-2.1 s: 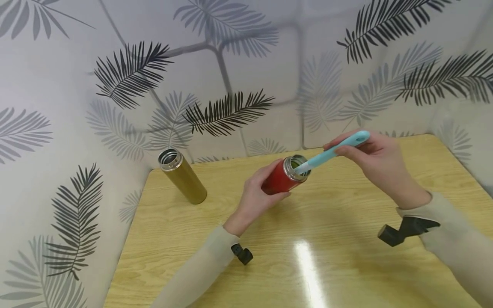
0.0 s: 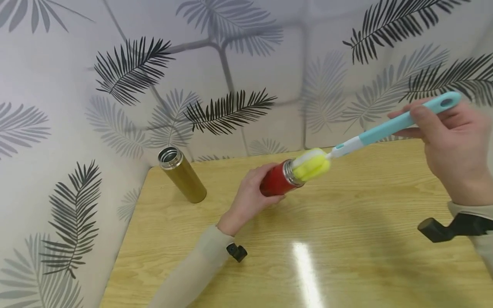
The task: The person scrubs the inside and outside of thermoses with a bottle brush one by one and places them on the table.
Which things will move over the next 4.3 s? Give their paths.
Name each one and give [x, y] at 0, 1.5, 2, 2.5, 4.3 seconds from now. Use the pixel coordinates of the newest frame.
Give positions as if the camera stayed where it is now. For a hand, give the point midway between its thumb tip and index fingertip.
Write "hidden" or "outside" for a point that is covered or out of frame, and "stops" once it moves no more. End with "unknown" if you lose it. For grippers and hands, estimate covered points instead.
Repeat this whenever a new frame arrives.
bottle brush with yellow sponge and blue handle: [366, 139] [367, 120] [371, 121] [373, 126] [370, 119]
right hand: [394, 113] [402, 104] [406, 106] [405, 111] [408, 102]

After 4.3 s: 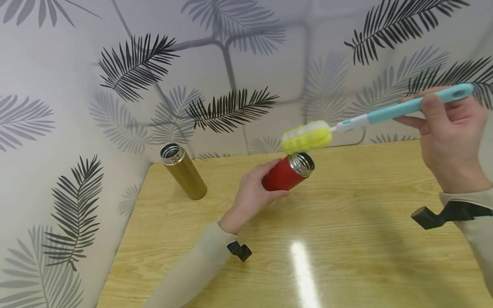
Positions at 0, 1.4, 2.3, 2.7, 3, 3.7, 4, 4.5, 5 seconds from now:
red thermos: [286, 175] [273, 178] [282, 183] [276, 178] [277, 176] [278, 176] [279, 175] [275, 173] [264, 158]
bottle brush with yellow sponge and blue handle: [370, 118] [389, 117] [365, 123] [350, 137] [350, 144] [345, 154] [343, 154] [342, 167] [342, 178]
left hand: [283, 174] [273, 164] [275, 164] [267, 160] [269, 161] [270, 166] [271, 164] [266, 159] [258, 152]
right hand: [408, 101] [432, 100] [402, 115] [384, 140] [380, 156] [357, 164] [353, 164] [352, 170] [353, 176]

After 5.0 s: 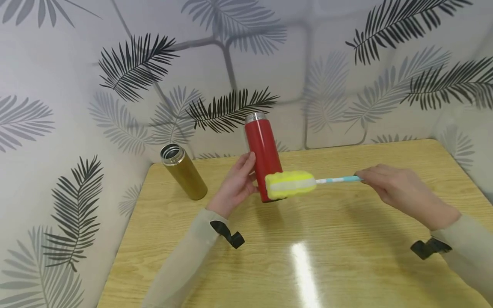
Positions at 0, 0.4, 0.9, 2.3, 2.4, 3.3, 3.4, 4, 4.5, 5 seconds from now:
red thermos: [265, 158] [277, 169] [274, 174] [277, 171] [276, 170] [269, 159] [272, 159] [276, 170] [274, 167] [267, 158]
bottle brush with yellow sponge and blue handle: [343, 179] [347, 149] [338, 165] [341, 152] [339, 157] [342, 177] [343, 171] [347, 151] [343, 160] [344, 181]
left hand: [258, 153] [267, 160] [265, 159] [272, 160] [270, 159] [259, 157] [261, 160] [274, 168] [268, 163] [260, 158]
right hand: [354, 177] [355, 158] [347, 169] [347, 158] [347, 161] [351, 176] [352, 171] [356, 157] [351, 164] [353, 178]

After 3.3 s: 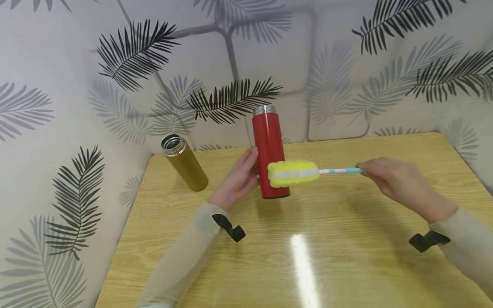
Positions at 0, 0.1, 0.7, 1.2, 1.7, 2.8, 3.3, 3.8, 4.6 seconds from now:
red thermos: [270, 152] [274, 152] [278, 163] [275, 160] [268, 150] [278, 161] [268, 148] [275, 156] [277, 157]
bottle brush with yellow sponge and blue handle: [344, 170] [346, 164] [350, 145] [346, 153] [346, 174] [352, 152] [345, 177] [350, 157] [350, 155]
left hand: [260, 149] [263, 152] [275, 161] [270, 156] [262, 150] [271, 157] [260, 148] [268, 158] [269, 159]
right hand: [353, 170] [355, 165] [360, 150] [354, 158] [356, 172] [361, 157] [355, 174] [359, 160] [359, 158]

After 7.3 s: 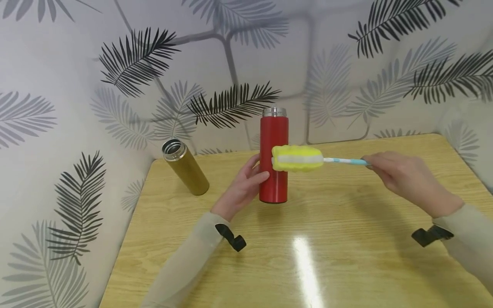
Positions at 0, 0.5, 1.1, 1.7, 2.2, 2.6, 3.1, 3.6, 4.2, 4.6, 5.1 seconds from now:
red thermos: [273, 157] [278, 163] [268, 150] [274, 164] [278, 164] [268, 154] [254, 147] [254, 150] [256, 149] [261, 146] [263, 150]
bottle brush with yellow sponge and blue handle: [349, 161] [355, 146] [350, 175] [353, 155] [353, 153] [349, 177] [349, 187] [336, 180] [330, 177] [322, 180] [326, 177]
left hand: [270, 161] [274, 165] [265, 158] [275, 168] [273, 165] [266, 157] [254, 152] [257, 154] [260, 155] [264, 152] [264, 156]
right hand: [358, 163] [363, 153] [359, 172] [362, 157] [362, 157] [357, 176] [363, 184] [352, 184] [346, 178] [339, 181] [342, 178]

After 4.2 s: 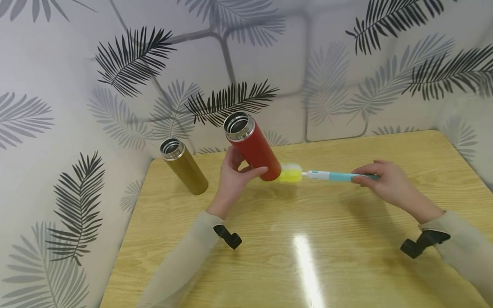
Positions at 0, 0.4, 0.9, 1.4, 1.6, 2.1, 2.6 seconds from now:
red thermos: [254, 148] [259, 144] [261, 149] [241, 149] [235, 154] [233, 159] [229, 157]
bottle brush with yellow sponge and blue handle: [329, 175] [321, 178] [325, 174] [336, 188] [349, 187] [366, 184] [380, 180]
left hand: [258, 154] [262, 150] [262, 154] [245, 154] [239, 158] [236, 162] [233, 162]
right hand: [344, 175] [338, 178] [340, 176] [351, 187] [363, 188] [381, 189] [394, 188]

